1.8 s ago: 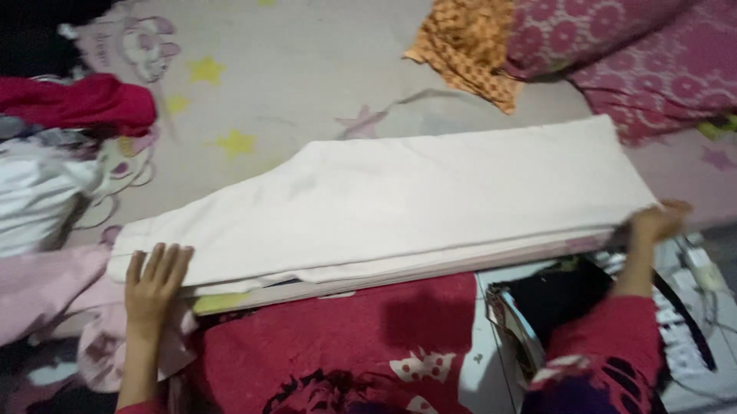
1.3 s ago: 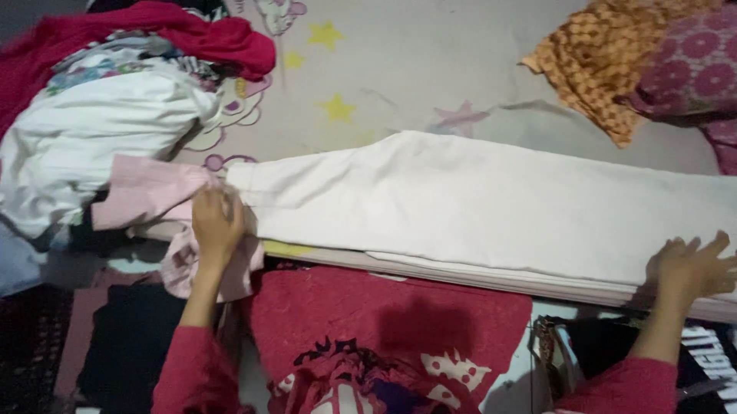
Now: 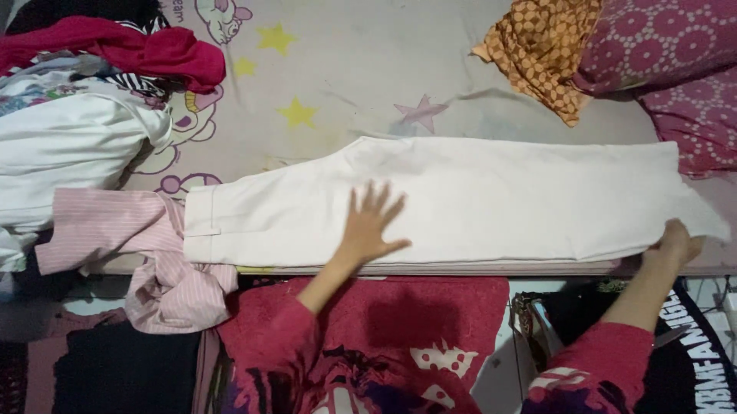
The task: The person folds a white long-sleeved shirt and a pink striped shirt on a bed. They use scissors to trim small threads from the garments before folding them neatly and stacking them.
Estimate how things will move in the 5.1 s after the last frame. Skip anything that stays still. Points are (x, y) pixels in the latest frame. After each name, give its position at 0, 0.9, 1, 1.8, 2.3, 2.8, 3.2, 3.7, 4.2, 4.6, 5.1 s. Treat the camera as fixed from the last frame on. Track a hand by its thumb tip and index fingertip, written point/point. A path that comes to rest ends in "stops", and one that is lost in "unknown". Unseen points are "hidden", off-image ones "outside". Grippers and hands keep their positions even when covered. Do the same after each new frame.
white trousers: (438, 201) (340, 204) (321, 204) (310, 204) (310, 208) (299, 236) (405, 121) (379, 165) (371, 165) (377, 175) (373, 177)
left hand: (406, 241)/(400, 195) (232, 186)/(230, 179) (201, 187)/(201, 182) (314, 215)/(301, 187) (411, 295)/(411, 233) (358, 257)/(394, 233) (315, 12)/(331, 11) (328, 170)/(305, 175) (343, 217)/(333, 200) (338, 237)/(308, 212) (357, 251)/(357, 239)
right hand: (662, 220)/(693, 209) (380, 267)/(365, 233) (407, 264)/(396, 230) (425, 261)/(423, 262) (436, 231)/(456, 212) (439, 215)/(471, 179) (533, 5)/outside (455, 179)/(450, 186) (395, 201)/(401, 192) (443, 236)/(458, 224) (414, 245)/(424, 226)

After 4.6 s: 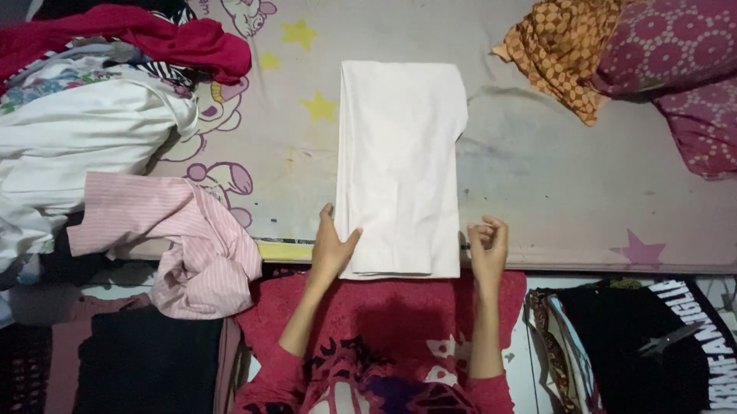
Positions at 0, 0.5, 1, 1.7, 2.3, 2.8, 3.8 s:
left hand: (360, 229)/(330, 205) (380, 243)/(379, 232) (359, 220)/(364, 211) (428, 277)/(423, 224) (417, 279)/(417, 229) (412, 289)/(415, 236) (358, 271)/(367, 263)
right hand: (464, 230)/(479, 219) (437, 238)/(447, 220) (369, 237)/(369, 230) (474, 133)/(473, 135) (467, 114)/(470, 110) (465, 104)/(477, 95) (431, 274)/(401, 266)

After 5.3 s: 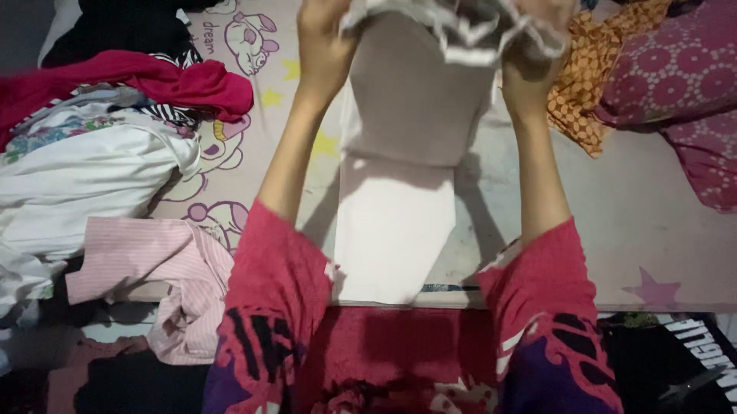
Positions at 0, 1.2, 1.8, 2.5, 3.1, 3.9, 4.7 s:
white trousers: (409, 144) (400, 206) (400, 209) (395, 184) (392, 134) (406, 227) (398, 202)
right hand: (497, 47)/(528, 28) (463, 280)/(456, 267) (415, 313)/(391, 291) (454, 180)/(444, 170) (437, 209)/(433, 203) (447, 210)/(439, 205) (394, 174)/(396, 156)

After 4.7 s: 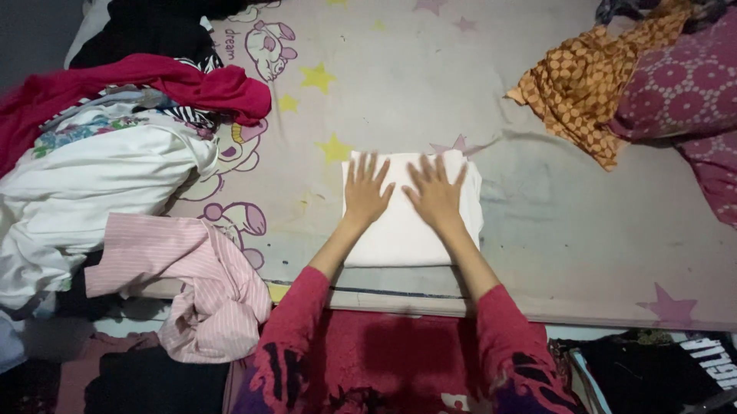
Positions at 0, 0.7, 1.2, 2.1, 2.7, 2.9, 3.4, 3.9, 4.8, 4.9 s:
white trousers: (409, 213) (412, 207) (297, 219) outside outside stops
pink striped garment: (193, 276) (193, 276) (193, 276) (193, 276) (193, 276) (193, 288) (280, 252) (335, 254) (401, 223) (403, 232)
left hand: (393, 183)/(390, 161) (368, 165)/(362, 157) (218, 212)/(214, 186) (75, 367)/(78, 358) (84, 340)/(71, 333) (174, 319)/(175, 303) (198, 256)/(208, 207) (154, 251)/(162, 254) (208, 240)/(223, 255) (203, 251)/(219, 242)
right hand: (406, 185)/(409, 167) (445, 173)/(472, 162) (363, 189)/(358, 161) (173, 383)/(192, 363) (215, 344)/(176, 323) (231, 295)/(204, 290) (354, 213)/(382, 206) (408, 299)/(417, 252) (596, 226)/(615, 214) (552, 235)/(567, 218)

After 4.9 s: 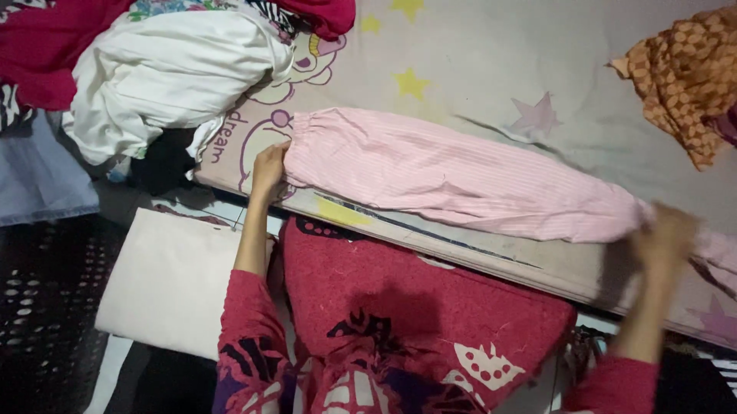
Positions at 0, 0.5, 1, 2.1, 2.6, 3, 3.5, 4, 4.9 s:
pink striped garment: (472, 178) (477, 179) (468, 181) (487, 184) (516, 190) (526, 195) (526, 195) (511, 188) (454, 182)
black-handled scissors: hidden hidden hidden hidden hidden outside outside (592, 275) (350, 291)
left hand: (279, 148)/(293, 144) (271, 160)/(281, 153) (284, 168)/(288, 155) (357, 220)/(357, 216) (425, 222)/(426, 217) (579, 291)/(588, 278) (544, 293)/(546, 288) (393, 232)/(394, 223) (310, 244)/(312, 251)
right hand: (632, 216)/(654, 202) (368, 207)/(370, 205) (343, 214)/(341, 185) (404, 208)/(399, 200) (490, 234)/(487, 221) (676, 380)/(697, 378) (676, 403)/outside (554, 286)/(601, 280) (359, 302)/(347, 279)

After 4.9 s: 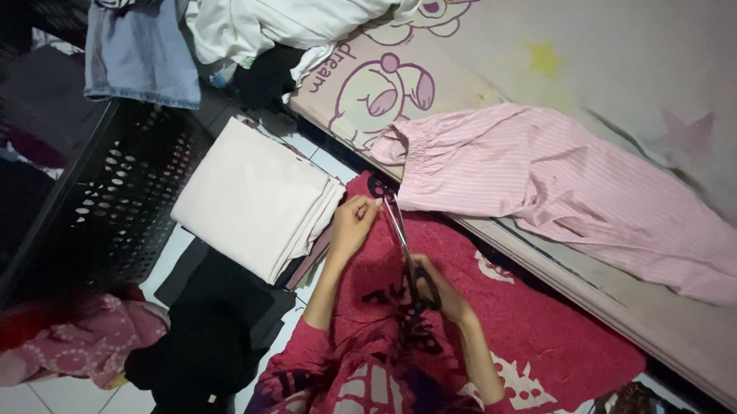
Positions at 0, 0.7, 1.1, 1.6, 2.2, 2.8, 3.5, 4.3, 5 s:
pink striped garment: (564, 184) (560, 174) (560, 174) (566, 187) (567, 213) (563, 208) (559, 203) stops
black-handled scissors: (409, 262) (398, 219) (420, 217) (502, 183) (650, 167) (560, 140) (517, 157) (533, 155) (447, 182)
left hand: (380, 202)/(379, 209) (376, 211)/(375, 218) (334, 188)/(313, 151) (372, 138)/(373, 135) (382, 146)/(386, 143) (385, 155)/(389, 143) (430, 192)/(444, 186) (377, 136)/(392, 131) (386, 133)/(399, 128)
right hand: (411, 275)/(405, 249) (410, 242)/(391, 224) (415, 247)/(424, 214) (477, 202)/(501, 172) (612, 216)/(613, 190) (524, 155)/(556, 134) (499, 170)/(519, 148) (505, 169)/(524, 152) (434, 201)/(450, 178)

